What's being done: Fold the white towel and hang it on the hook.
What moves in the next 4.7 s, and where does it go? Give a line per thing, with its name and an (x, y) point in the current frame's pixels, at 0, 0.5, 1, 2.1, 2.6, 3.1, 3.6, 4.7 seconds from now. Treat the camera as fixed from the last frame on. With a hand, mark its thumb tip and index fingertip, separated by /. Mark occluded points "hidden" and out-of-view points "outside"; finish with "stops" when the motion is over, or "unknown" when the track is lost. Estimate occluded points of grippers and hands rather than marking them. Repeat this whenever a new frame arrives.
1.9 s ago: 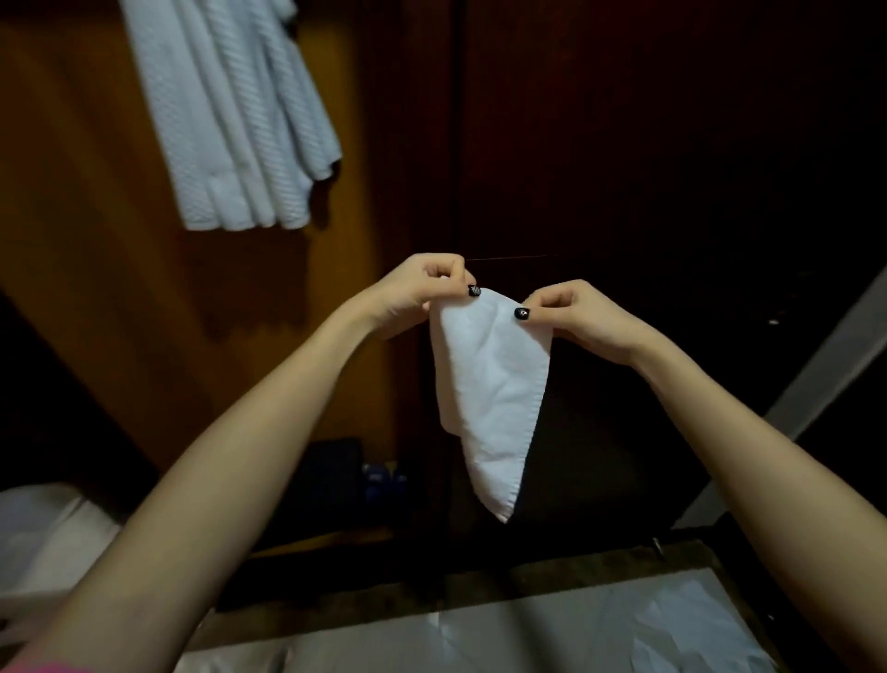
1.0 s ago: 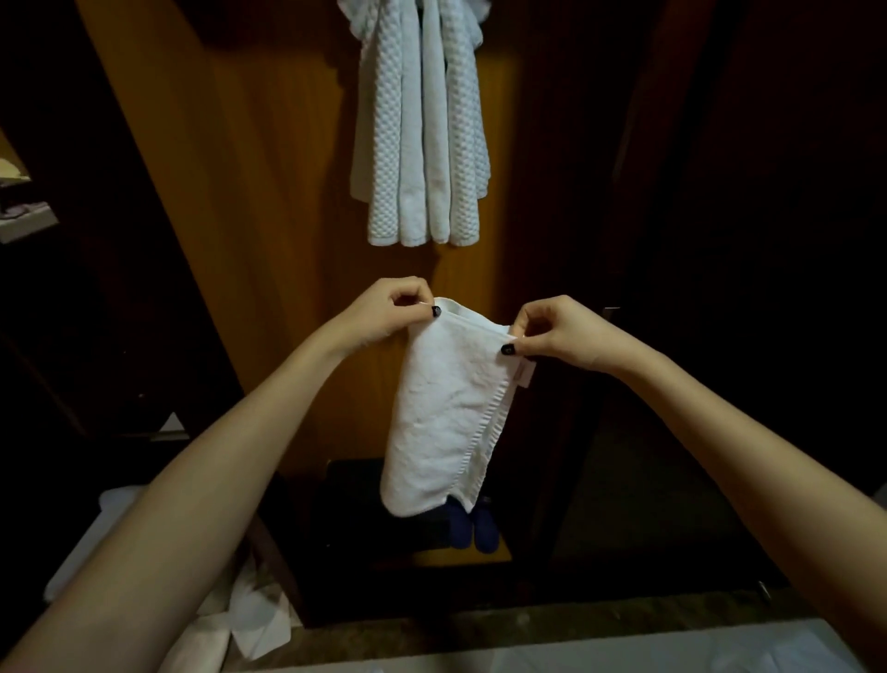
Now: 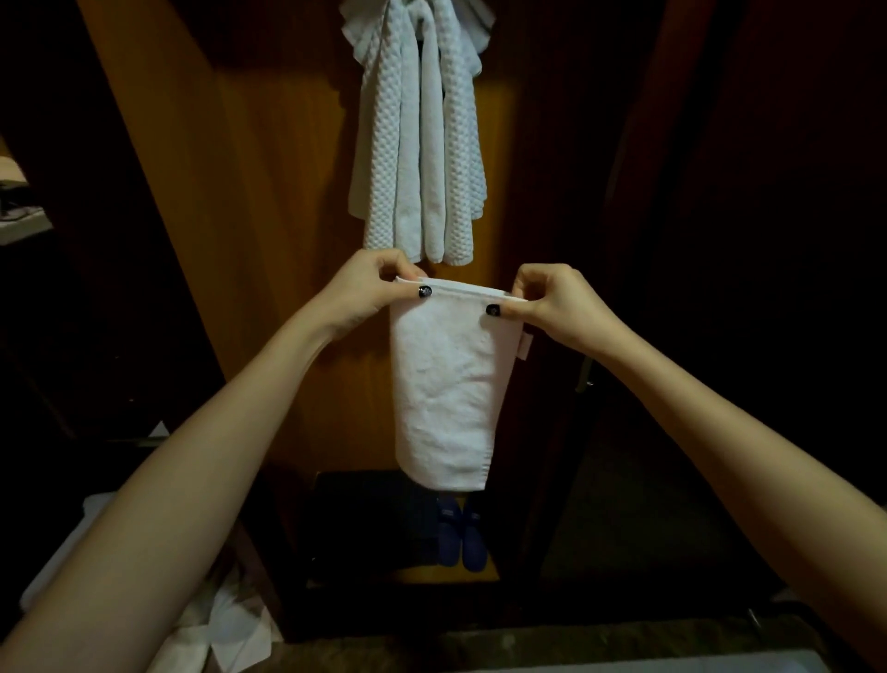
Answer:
small white towel with sewn-on tag: (450, 382) (426, 415) (428, 428) (470, 467) (447, 494) (437, 482) (429, 465) (445, 343)
left hand: (425, 293)/(415, 287) (441, 325)/(432, 321) (416, 319)/(395, 317) (431, 396)/(441, 379) (435, 378)/(415, 380) (442, 391)/(419, 389) (418, 353)/(418, 311) (365, 268)/(351, 244)
right hand: (488, 307)/(522, 310) (485, 325)/(507, 314) (481, 349)/(485, 342) (474, 367)/(476, 375) (473, 370)/(479, 380) (460, 379)/(466, 373) (431, 336)/(449, 342) (528, 387)/(533, 401)

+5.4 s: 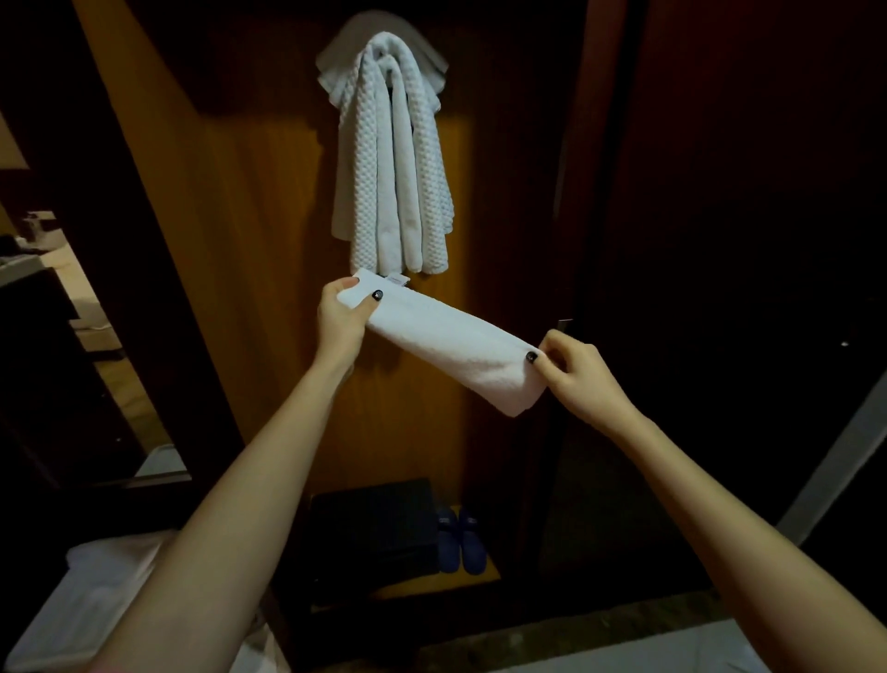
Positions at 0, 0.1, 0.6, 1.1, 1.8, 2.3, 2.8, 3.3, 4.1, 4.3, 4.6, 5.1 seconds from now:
small white towel with sewn-on tag: (448, 341) (452, 335) (432, 342) (403, 336) (411, 218) (388, 56) (373, 14) (364, 25) (373, 27) (373, 25) (381, 23) (377, 12)
left hand: (375, 295)/(355, 280) (382, 292)/(359, 277) (374, 276)/(359, 263) (345, 253)/(341, 242) (326, 203)/(305, 164) (289, 50)/(297, 33) (300, 3)/outside (303, 18)/(295, 6) (313, 20)/(316, 21) (313, 24)/outside (357, 31)/(351, 13) (351, 11)/outside
right hand: (532, 352)/(541, 367) (543, 342)/(545, 358) (499, 390)/(501, 392) (456, 393)/(456, 402) (509, 217)/(502, 221) (472, 45)/(458, 37) (440, 9)/(440, 12) (426, 15)/(424, 16) (433, 13)/(427, 19) (440, 20)/(432, 11) (436, 15)/(431, 7) (410, 33)/(412, 4)

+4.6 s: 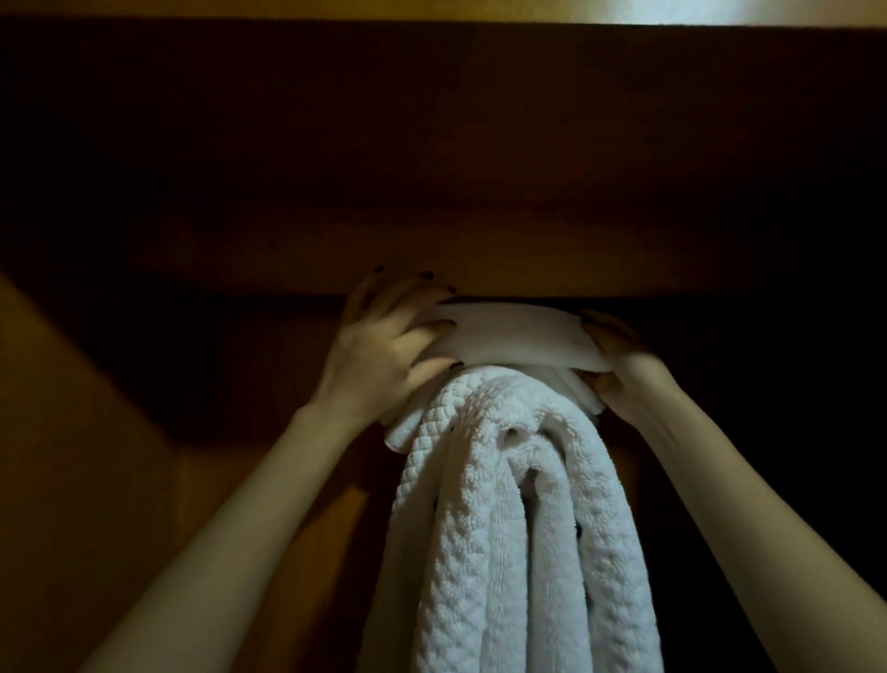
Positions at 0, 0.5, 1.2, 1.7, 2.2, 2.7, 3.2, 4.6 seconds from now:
small white towel with sewn-on tag: (492, 334) (489, 324) (475, 319) (489, 319) (489, 317) (488, 318) (489, 311) (488, 322)
left hand: (452, 352)/(444, 324) (445, 325)/(448, 301) (444, 347)/(449, 302) (468, 323)/(483, 293) (455, 327)/(455, 307) (442, 321)/(443, 305) (417, 325)/(410, 307) (446, 340)/(450, 334)
right hand: (584, 321)/(573, 310) (548, 354)/(552, 313) (541, 335)/(524, 301) (547, 322)/(554, 323) (543, 324)/(540, 322) (545, 313)/(538, 307) (571, 315)/(575, 318) (532, 342)/(518, 314)

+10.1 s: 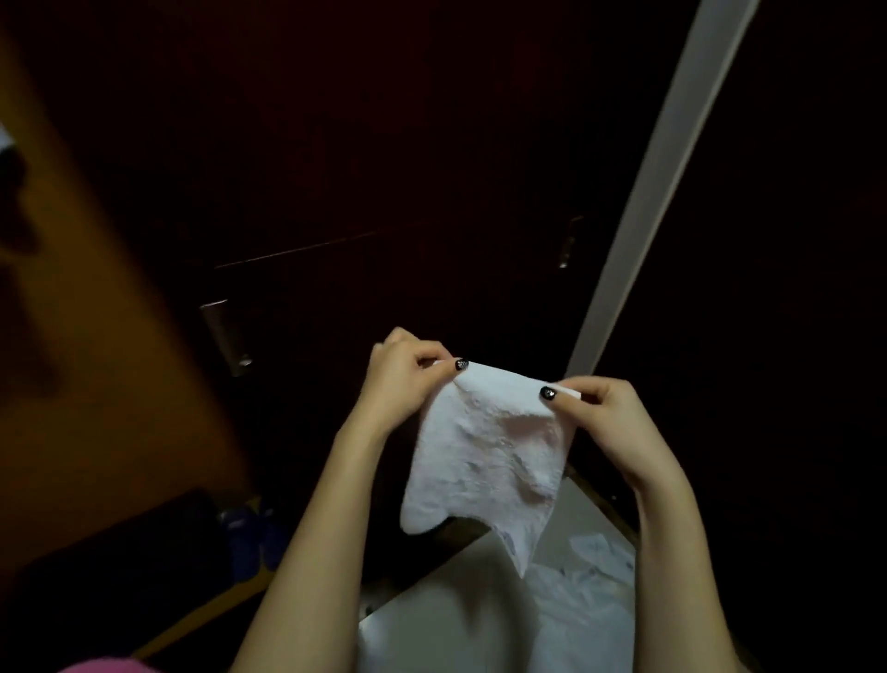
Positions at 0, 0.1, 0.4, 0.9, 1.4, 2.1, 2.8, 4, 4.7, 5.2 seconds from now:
small white towel with blue logo: (488, 451) (448, 467) (218, 576) outside outside outside outside outside outside outside
left hand: (461, 363)/(460, 370) (408, 375)/(407, 383) (140, 497)/(140, 525) outside outside outside outside outside unknown
right hand: (542, 390)/(536, 399) (497, 391)/(489, 404) (254, 528)/(251, 542) outside outside outside outside outside outside outside

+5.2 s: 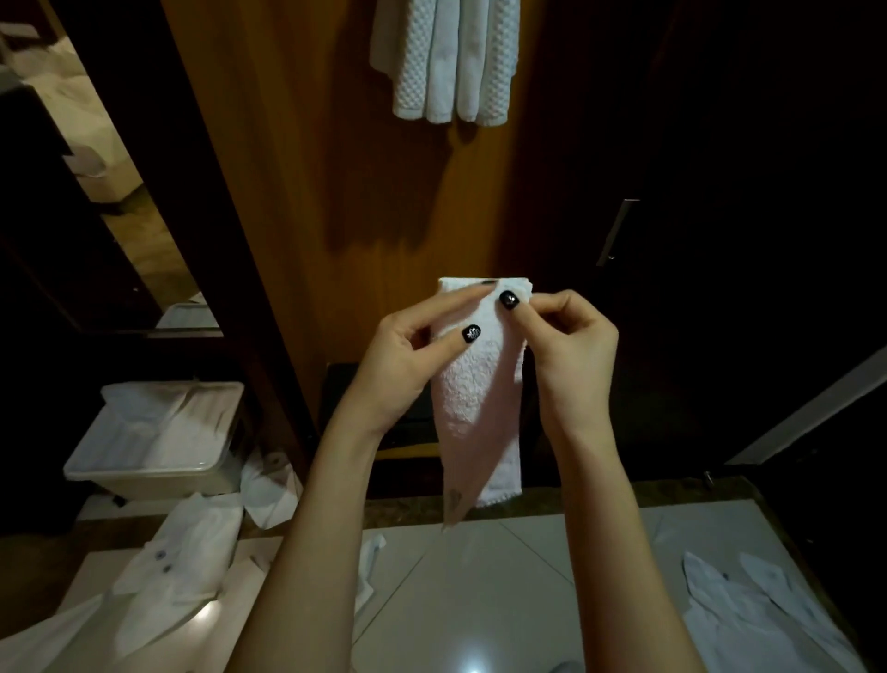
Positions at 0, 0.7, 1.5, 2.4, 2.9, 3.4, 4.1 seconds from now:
small white towel with blue logo: (480, 393) (461, 266) (495, 287) (468, 306) (434, 300) (468, 311) (485, 45)
left hand: (476, 331)/(488, 278) (433, 175)/(426, 138) (411, 205)/(398, 174) (444, 185)/(444, 154) (405, 183)/(406, 140) (386, 248)/(392, 221) outside
right hand: (510, 298)/(511, 306) (477, 378)/(484, 357) (596, 343)/(597, 364) (507, 406)/(497, 424) (483, 393)/(485, 410) (573, 340)/(594, 314) (627, 38)/(618, 6)

